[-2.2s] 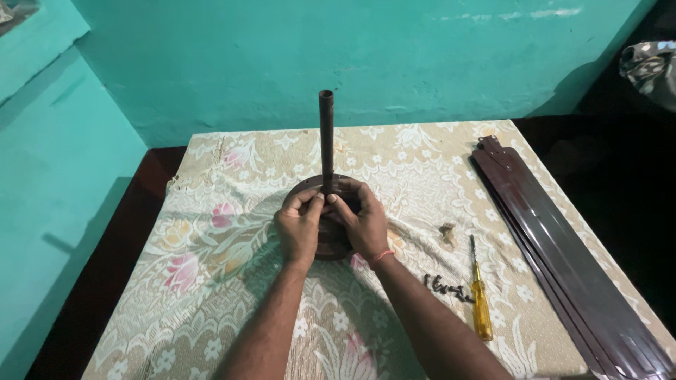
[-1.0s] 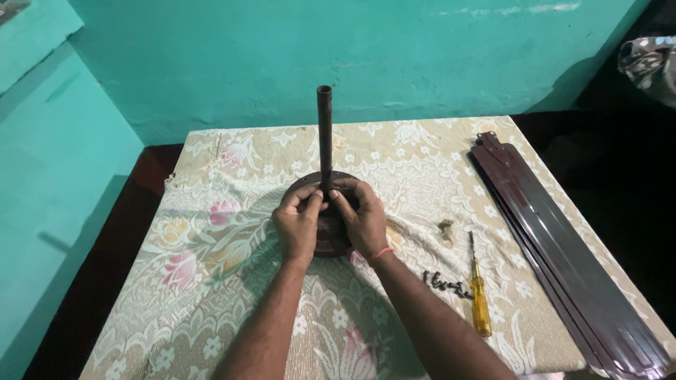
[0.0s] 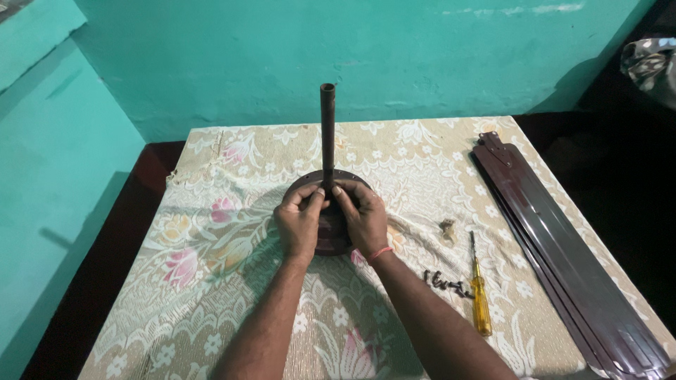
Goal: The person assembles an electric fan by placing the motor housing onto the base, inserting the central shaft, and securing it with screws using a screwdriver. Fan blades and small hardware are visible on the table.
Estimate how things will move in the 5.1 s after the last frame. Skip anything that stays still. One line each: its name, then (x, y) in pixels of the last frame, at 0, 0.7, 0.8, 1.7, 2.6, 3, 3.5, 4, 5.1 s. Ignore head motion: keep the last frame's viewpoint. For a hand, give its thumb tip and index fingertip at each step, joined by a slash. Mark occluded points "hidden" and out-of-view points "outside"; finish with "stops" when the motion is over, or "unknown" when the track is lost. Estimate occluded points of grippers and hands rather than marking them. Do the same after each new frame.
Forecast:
yellow-handled screwdriver: (478, 289) (478, 289) (478, 289) (478, 289) (478, 289) (478, 289) (478, 289) (478, 289) (525, 296)
left hand: (320, 192)/(320, 187) (313, 189)/(316, 177) (311, 190)/(311, 174) (303, 196)/(303, 177) (313, 196)/(320, 184) (313, 196)/(319, 182) (312, 194)/(321, 183) (371, 218)/(368, 210) (511, 294)/(526, 295)
right hand: (335, 190)/(336, 185) (341, 191)/(333, 187) (341, 191)/(336, 187) (350, 204)/(346, 195) (349, 205)/(342, 184) (349, 205)/(341, 181) (419, 196)/(419, 179) (488, 203)/(485, 195) (489, 209)/(486, 201)

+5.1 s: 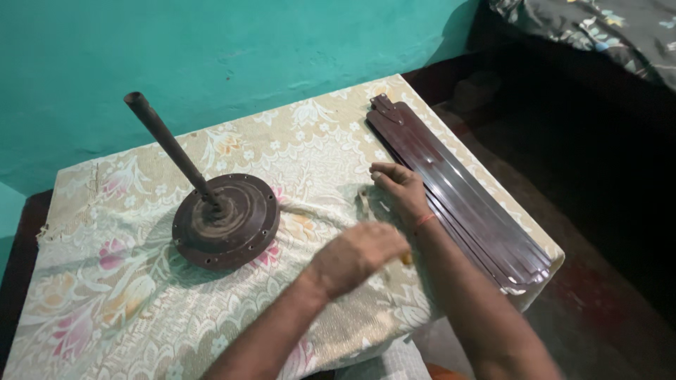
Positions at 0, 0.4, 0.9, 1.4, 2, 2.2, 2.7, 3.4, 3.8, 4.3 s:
yellow-handled screwdriver: (405, 254) (292, 180) (271, 199) (259, 207) (178, 206) (183, 207) (184, 208) (202, 175) (208, 167) (221, 161)
small dark screw: hidden hidden hidden hidden (277, 201) (259, 194) (254, 199) (259, 194) stops
left hand: (396, 254)/(407, 252) (292, 184)/(282, 164) (276, 198)/(265, 167) (258, 207)/(246, 178) (171, 198)/(140, 170) (178, 202)/(146, 175) (181, 205)/(153, 179) (199, 175)/(175, 146) (206, 166)/(183, 136) (232, 158)/(205, 130)
right hand: (375, 176)/(372, 168) (368, 221)/(362, 218) (343, 256)/(338, 248) (341, 247)/(337, 240) (281, 201)/(281, 194) (263, 198)/(261, 190) (260, 201)/(257, 195) (265, 197)/(261, 195) stops

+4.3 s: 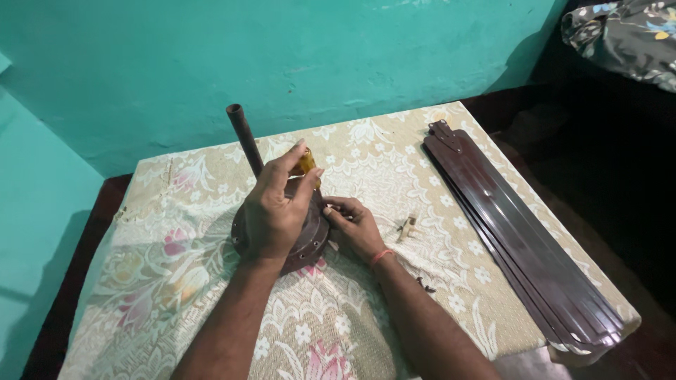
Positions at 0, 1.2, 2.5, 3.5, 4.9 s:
left hand: (317, 172)/(301, 144) (309, 172)/(299, 141) (307, 169)/(297, 137) (317, 168)/(310, 137) (323, 163)/(315, 130)

